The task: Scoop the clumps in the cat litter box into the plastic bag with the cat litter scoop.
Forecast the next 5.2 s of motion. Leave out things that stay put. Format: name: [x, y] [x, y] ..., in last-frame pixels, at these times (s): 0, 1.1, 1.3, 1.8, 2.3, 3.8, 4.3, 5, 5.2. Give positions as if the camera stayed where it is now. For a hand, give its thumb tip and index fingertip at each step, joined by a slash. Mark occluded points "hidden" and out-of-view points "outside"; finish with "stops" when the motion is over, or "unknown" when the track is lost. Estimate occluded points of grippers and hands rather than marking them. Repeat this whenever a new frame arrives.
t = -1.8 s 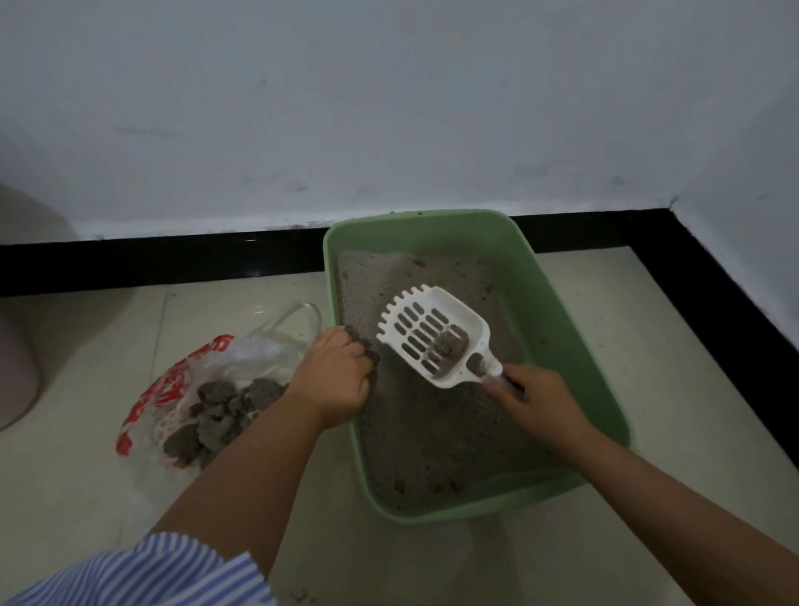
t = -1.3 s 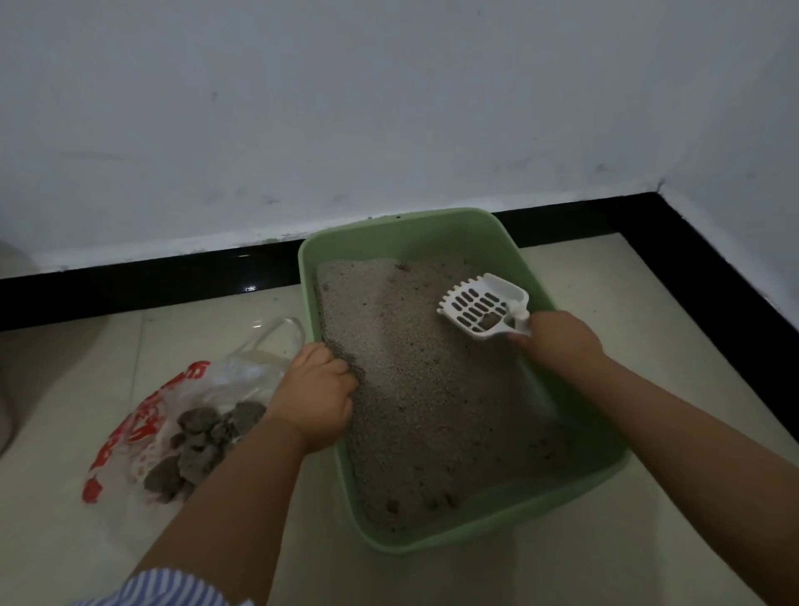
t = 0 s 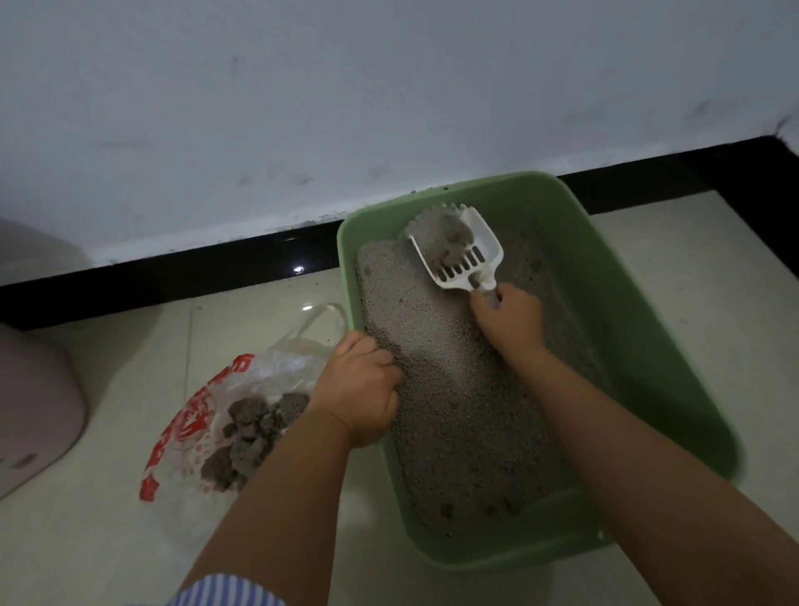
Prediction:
white slotted litter scoop: [464, 256] [579, 386] [549, 380] [493, 330] [492, 336] [564, 433] [503, 464] [488, 454] [516, 385]
left hand: [396, 386]/[382, 400] [396, 385]/[379, 400] [395, 385]/[377, 399] [395, 386]/[381, 398] [395, 388]/[379, 402] [383, 401]/[381, 406] stops
right hand: [480, 290]/[493, 313] [613, 395]/[660, 425] [565, 386]/[605, 425] [493, 340]/[496, 367] [509, 367]/[538, 399] [589, 413]/[591, 396] [522, 459]/[551, 465] [524, 453]/[549, 458] [558, 405]/[579, 420]

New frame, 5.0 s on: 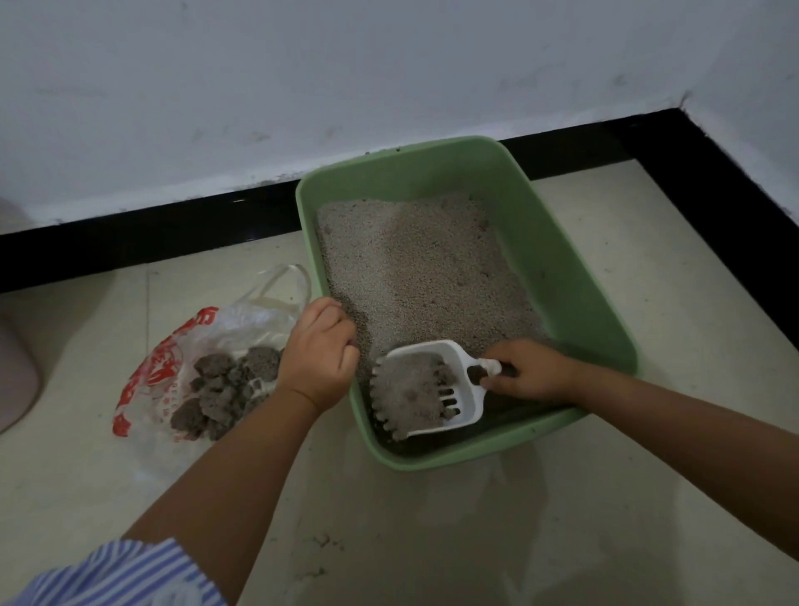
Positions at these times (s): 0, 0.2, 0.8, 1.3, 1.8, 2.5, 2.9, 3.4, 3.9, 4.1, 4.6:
white slotted litter scoop: [442, 384] [464, 322] [478, 321] [526, 297] [499, 269] [476, 229] [482, 232] [503, 285] [506, 324] [532, 322] [527, 318]
left hand: [346, 338]/[343, 347] [346, 339]/[340, 348] [347, 340]/[341, 351] [355, 343]/[339, 359] [364, 324]/[354, 335] [368, 324]/[359, 335] [365, 321]/[360, 328] [368, 322]/[364, 334] [362, 347]/[348, 372] [358, 351]/[349, 363] [360, 351]/[354, 363]
right hand: [472, 379]/[493, 382] [500, 336]/[517, 347] [516, 334]/[539, 353] [543, 304]/[554, 329] [505, 273]/[522, 278] [484, 236]/[498, 252] [498, 257]/[508, 279] [529, 303]/[545, 329] [526, 334]/[535, 359] [557, 326]/[571, 352] [550, 324]/[552, 313]

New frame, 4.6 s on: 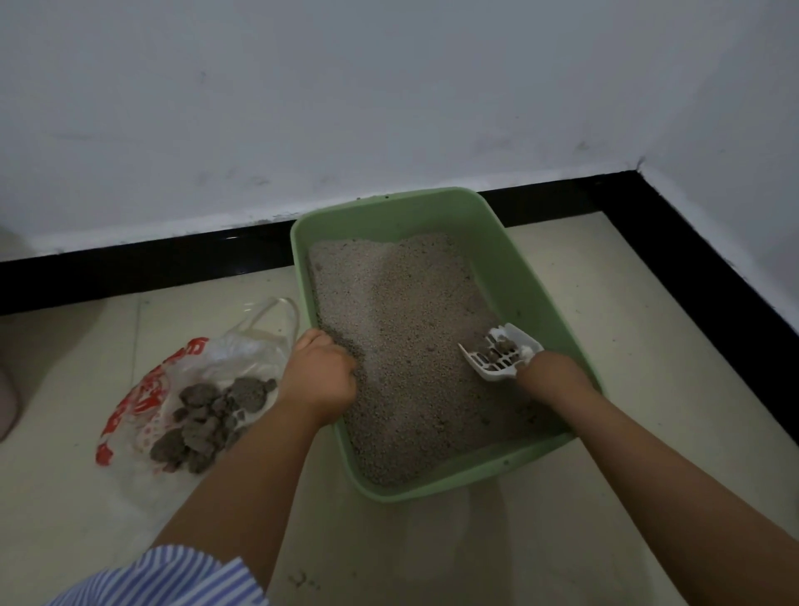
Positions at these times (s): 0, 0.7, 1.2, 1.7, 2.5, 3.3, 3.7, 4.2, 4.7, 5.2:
white slotted litter scoop: [504, 355] [458, 277] [454, 267] [459, 260] [436, 276] [409, 286] [431, 312] [413, 330] [377, 311] [253, 361]
clear plastic bag with red print: [200, 415] [200, 415] [200, 415] [200, 415] [200, 415] [200, 415] [200, 415] [200, 415] [201, 427] [184, 444]
left hand: [345, 384]/[339, 395] [349, 370]/[348, 386] [345, 374]/[338, 391] [350, 370]/[336, 390] [350, 363]/[353, 374] [350, 366]/[354, 371] [340, 378]/[340, 388] [231, 398]/[236, 394] [163, 403]/[122, 385] [112, 415]/[120, 423]
right hand: [524, 361]/[528, 350] [467, 285]/[472, 295] [464, 269]/[471, 290] [471, 267]/[486, 284] [459, 300]/[468, 317] [434, 305]/[446, 321] [459, 333]/[472, 354] [440, 355]/[453, 368] [415, 328]/[432, 355] [289, 377]/[307, 386]

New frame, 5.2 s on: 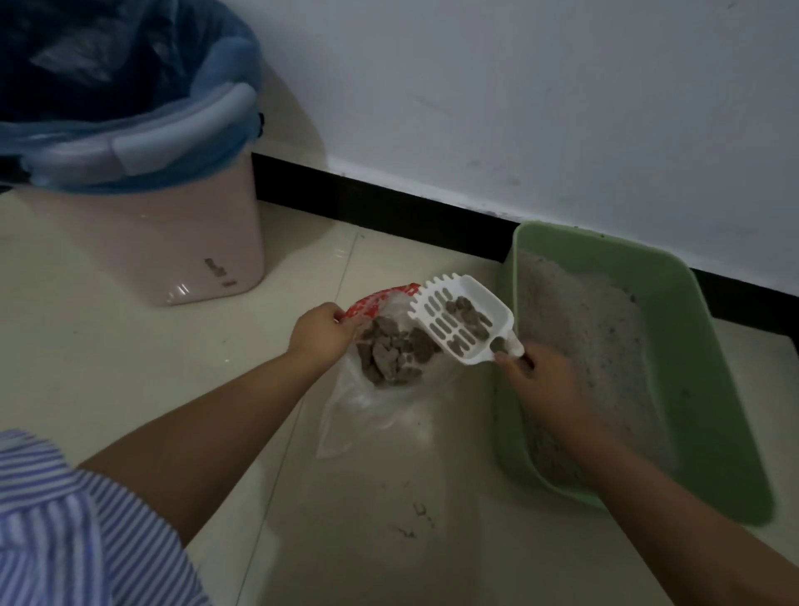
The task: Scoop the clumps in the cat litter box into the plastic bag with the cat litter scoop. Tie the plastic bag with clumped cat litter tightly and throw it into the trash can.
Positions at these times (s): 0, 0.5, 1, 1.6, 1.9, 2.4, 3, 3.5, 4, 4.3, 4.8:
white slotted litter scoop: [472, 324] [457, 316] [511, 293] [619, 310] [586, 366] [601, 369] [631, 481] [602, 464] stops
clear plastic bag with red print: [390, 360] [391, 364] [399, 360] [412, 356] [420, 356] [434, 353] [413, 335] [414, 348] [387, 347] [387, 349] [392, 357]
left hand: [350, 313]/[343, 321] [350, 316]/[350, 320] [379, 352]/[347, 344] [397, 372]/[354, 335] [383, 355]/[369, 302] [422, 334]/[419, 313] [482, 365]/[467, 367] [396, 339]/[386, 310] [337, 341]/[327, 318] [326, 349]/[309, 318] [328, 352]/[320, 360]
right hand: [497, 350]/[501, 364] [517, 337]/[512, 338] [559, 330]/[556, 326] [642, 371]/[640, 367] [599, 393]/[594, 405] [621, 418]/[635, 440] [691, 498]/[715, 539] [476, 294]/[475, 299] [411, 261]/[413, 267] [401, 265]/[398, 263] [444, 326]/[453, 320]

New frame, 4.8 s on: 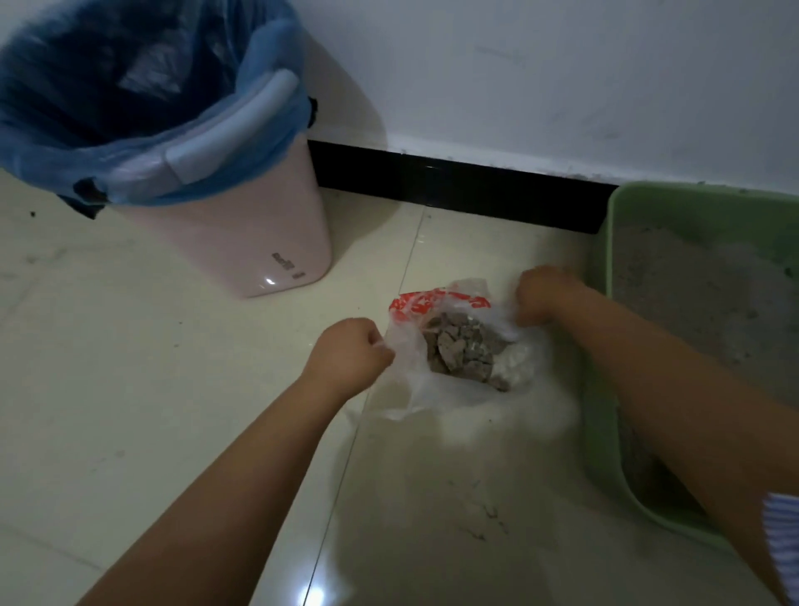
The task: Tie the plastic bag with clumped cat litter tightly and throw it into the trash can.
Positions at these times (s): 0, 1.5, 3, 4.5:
clear plastic bag with red print: [457, 350] [451, 331] [455, 359] [467, 342]
left hand: [387, 346]/[379, 354] [343, 171]/[327, 130] [465, 318]/[468, 311] [458, 239]/[456, 243]
right hand: [519, 313]/[531, 305] [575, 197]/[595, 119] [486, 299]/[476, 327] [509, 251]/[508, 272]

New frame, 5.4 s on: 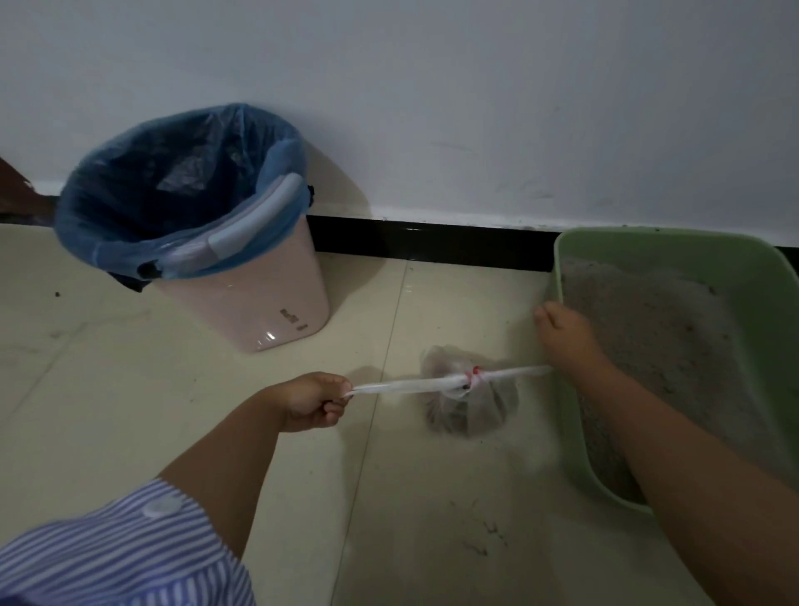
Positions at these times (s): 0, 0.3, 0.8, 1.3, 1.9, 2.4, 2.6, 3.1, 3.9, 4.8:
clear plastic bag with red print: [469, 395] [467, 395] [467, 395] [483, 408] [483, 409] [472, 404] [468, 401] [471, 407] [466, 406] [471, 414]
left hand: [351, 393]/[345, 395] [356, 367]/[351, 374] [435, 366]/[449, 369] [472, 331]/[480, 351] [510, 363]/[483, 384] [466, 358]/[481, 366] [469, 375]/[473, 373] [480, 378]/[478, 378] [435, 356]/[434, 369] [449, 396]/[446, 400]
right hand: [536, 305]/[547, 331] [490, 361]/[506, 350] [496, 384]/[510, 393] [552, 335]/[540, 353] [556, 332]/[539, 315] [519, 372]/[534, 393] [524, 433]/[527, 453] [480, 387]/[485, 399] [475, 382]/[495, 394] [490, 381]/[474, 386]

